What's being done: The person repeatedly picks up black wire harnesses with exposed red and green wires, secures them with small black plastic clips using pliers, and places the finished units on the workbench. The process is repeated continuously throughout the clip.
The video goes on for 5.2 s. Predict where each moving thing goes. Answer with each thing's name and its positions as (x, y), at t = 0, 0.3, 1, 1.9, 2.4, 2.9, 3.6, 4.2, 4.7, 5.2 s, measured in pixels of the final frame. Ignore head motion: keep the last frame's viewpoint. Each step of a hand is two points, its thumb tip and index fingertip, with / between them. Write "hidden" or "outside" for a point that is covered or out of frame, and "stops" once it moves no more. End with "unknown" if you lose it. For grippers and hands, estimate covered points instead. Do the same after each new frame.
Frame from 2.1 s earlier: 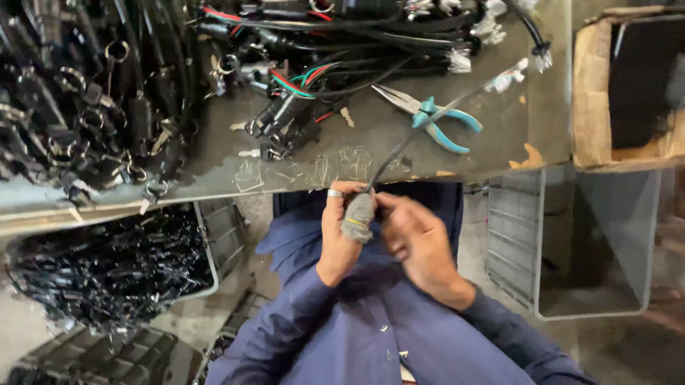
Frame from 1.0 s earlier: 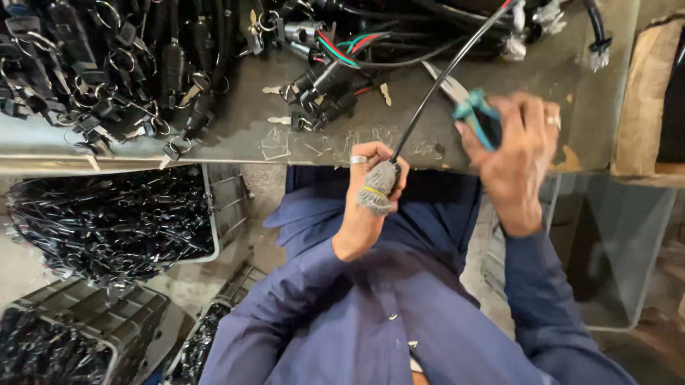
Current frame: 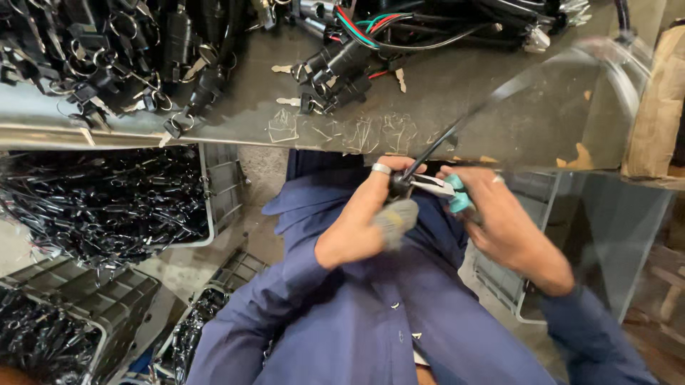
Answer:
teal-handled needle-nose pliers: (454, 192) (447, 189) (431, 199) (431, 212) (472, 108) (486, 96) stops
black wire harness with key switch: (455, 128) (448, 114) (449, 136) (475, 156) hidden hidden hidden hidden hidden hidden
black wire harness with key switch: hidden hidden hidden hidden hidden hidden (520, 189) (524, 152) (541, 167) (492, 166)
left hand: (415, 208)/(420, 165) (405, 193)/(402, 173) (386, 184)/(384, 173) (411, 231)/(418, 186) (313, 34)/outside unknown
right hand: (460, 214)/(449, 173) (461, 208)/(450, 175) (436, 210)/(435, 195) (420, 212)/(417, 198) (461, 149)/(496, 103) (542, 141)/(540, 108) (622, 182)/(552, 196) (520, 161)/(487, 170) (471, 186)/(472, 171) (428, 179)/(439, 172)

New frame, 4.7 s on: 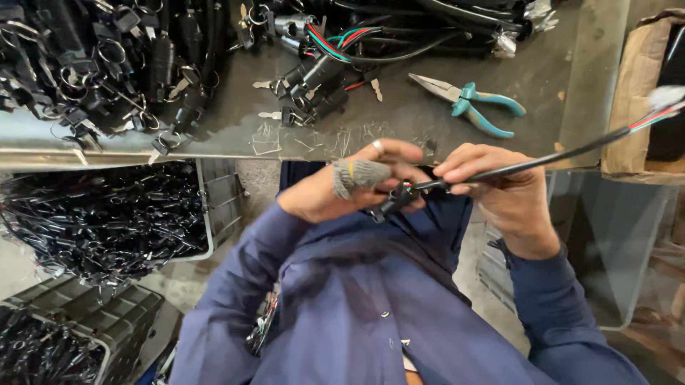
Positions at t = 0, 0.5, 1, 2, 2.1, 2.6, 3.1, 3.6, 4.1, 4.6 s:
teal-handled needle-nose pliers: (463, 99) (463, 99) (463, 99) (463, 99) (463, 99) (418, 222) (429, 206) (418, 206) (415, 205) (404, 211)
black wire harness with key switch: (508, 170) (465, 172) (427, 132) (453, 166) (439, 132) (441, 150) (463, 189) (415, 138) stops
left hand: (393, 184)/(416, 166) (395, 199)/(398, 171) (379, 170)/(379, 153) (394, 186)/(401, 164) (387, 174)/(393, 150) (375, 177)/(396, 166) (386, 219)/(396, 187) (381, 206)/(377, 195) (366, 205)/(365, 183) (354, 205)/(357, 177)
right hand: (445, 193)/(445, 178) (406, 187)/(417, 180) (401, 187)/(403, 165) (398, 203)/(408, 180) (416, 166)/(441, 142) (414, 245)/(411, 209) (430, 216)/(417, 187) (432, 219)/(421, 190) (419, 213)/(415, 198) (403, 229)/(403, 204)

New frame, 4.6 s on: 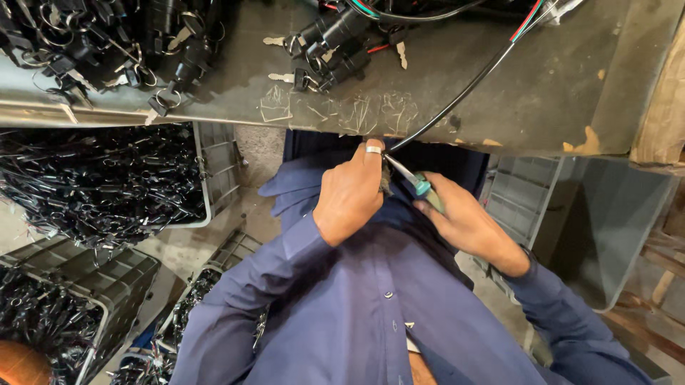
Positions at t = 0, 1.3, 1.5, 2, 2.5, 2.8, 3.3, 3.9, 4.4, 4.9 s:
teal-handled needle-nose pliers: (422, 186) (546, 47) stops
black wire harness with key switch: hidden hidden (505, 120) (535, 169) (527, 126) (509, 122) (505, 140) (458, 81) (482, 141) (436, 114)
left hand: (370, 176)/(376, 146) outside (385, 166)/(409, 121) (451, 222)/(472, 188) (432, 184)/(436, 181) (428, 164)/(430, 171) (414, 178)/(427, 145) (409, 142)/(407, 121) (429, 183)/(431, 159) (386, 175)/(391, 159)
right hand: (418, 204)/(420, 178) (533, 115)/(536, 94) (528, 109)/(460, 56) outside/(603, 124) (582, 119)/(501, 125) (462, 150)/(461, 135) (428, 161)/(441, 152) (442, 168)/(429, 141) (434, 187)/(433, 171) (548, 147)/(535, 93)

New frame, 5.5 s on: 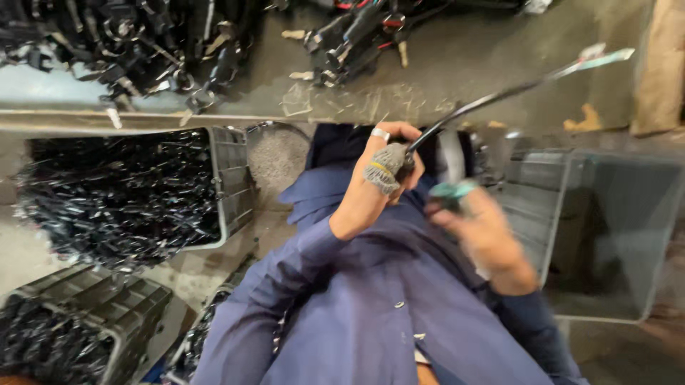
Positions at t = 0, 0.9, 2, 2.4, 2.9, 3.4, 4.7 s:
teal-handled needle-nose pliers: (451, 190) (452, 156) (431, 168) (434, 176) (492, 95) (523, 13) (523, 13)
black wire harness with key switch: (466, 110) (455, 66) (449, 87) (460, 99) hidden hidden hidden
left hand: (405, 151)/(415, 137) (415, 160)/(417, 117) (383, 163)/(386, 133) (406, 170)/(413, 145) (232, 23)/outside unknown
right hand: (447, 209)/(445, 192) (463, 173)/(446, 134) (433, 181)/(433, 164) (422, 181)/(427, 159) (482, 116)/(494, 84) (513, 65)/(514, 32) (564, 43)/(522, 63)

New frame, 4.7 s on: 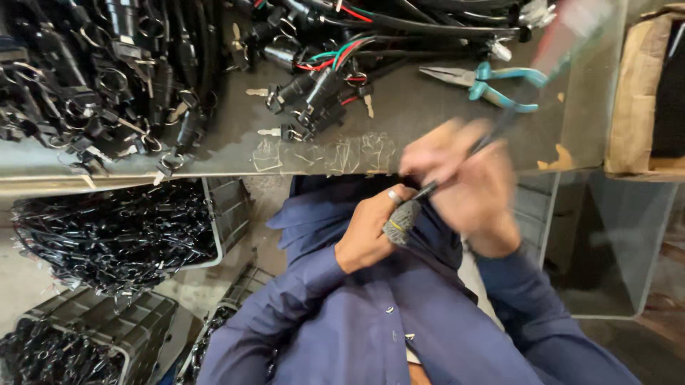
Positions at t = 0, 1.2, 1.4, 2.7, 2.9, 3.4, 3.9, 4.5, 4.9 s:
teal-handled needle-nose pliers: (481, 80) (481, 80) (481, 80) (509, 178) (414, 222) (422, 204) (417, 204) (409, 211) (407, 216)
black wire harness with key switch: (471, 150) (434, 123) (444, 147) (411, 126) (437, 150) (391, 202) (410, 140) (416, 142) (418, 147)
left hand: (415, 215)/(417, 200) (389, 191)/(383, 167) (394, 195)/(390, 164) (371, 178)/(377, 171) (384, 201)/(390, 177) (382, 216)/(385, 187) (381, 208)/(376, 189) (358, 213)/(359, 186) (371, 218)/(369, 189)
right hand: (491, 163)/(460, 166) (413, 209)/(408, 181) (401, 227)/(399, 186) (492, 188)/(489, 179) (422, 251)/(417, 215) (437, 218)/(418, 186) (437, 222)/(421, 189) (416, 225)/(413, 204) (407, 227)/(405, 206)

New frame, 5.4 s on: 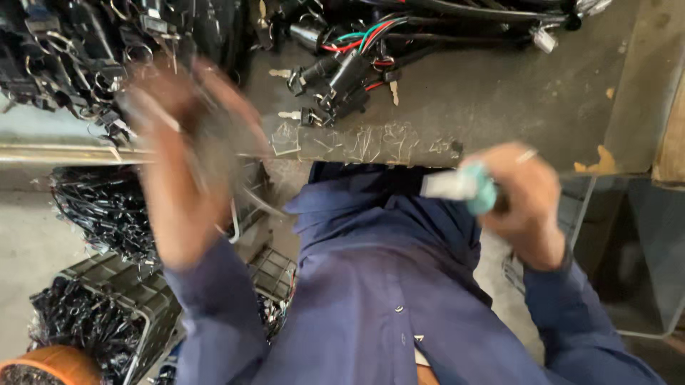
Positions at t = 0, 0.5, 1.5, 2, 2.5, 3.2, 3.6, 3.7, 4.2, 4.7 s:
teal-handled needle-nose pliers: (477, 188) (519, 68) (519, 68) (519, 68) (519, 68) (519, 68) (519, 68) (519, 68) (519, 68) (450, 212)
black wire harness with key switch: hidden hidden (509, 124) (504, 170) (504, 164) (446, 87) (475, 133) (485, 141) (498, 133) (477, 126)
left hand: (262, 137)/(219, 89) (314, 39)/outside (430, 197)/(431, 188) (417, 196)/(425, 163) (414, 202)/(429, 167) (404, 167)/(404, 149) (425, 182)/(424, 153) (430, 184)/(434, 157) (426, 169)/(432, 142) (415, 179)/(426, 147)
right hand: (466, 172)/(466, 150) (522, 133)/(523, 109) (521, 111)/(497, 122) (453, 187)/(459, 170) (438, 187)/(442, 177) (427, 185)/(416, 157) (423, 202)/(420, 177) (436, 197)/(434, 182) (480, 140)/(504, 114) (451, 236)/(449, 197)

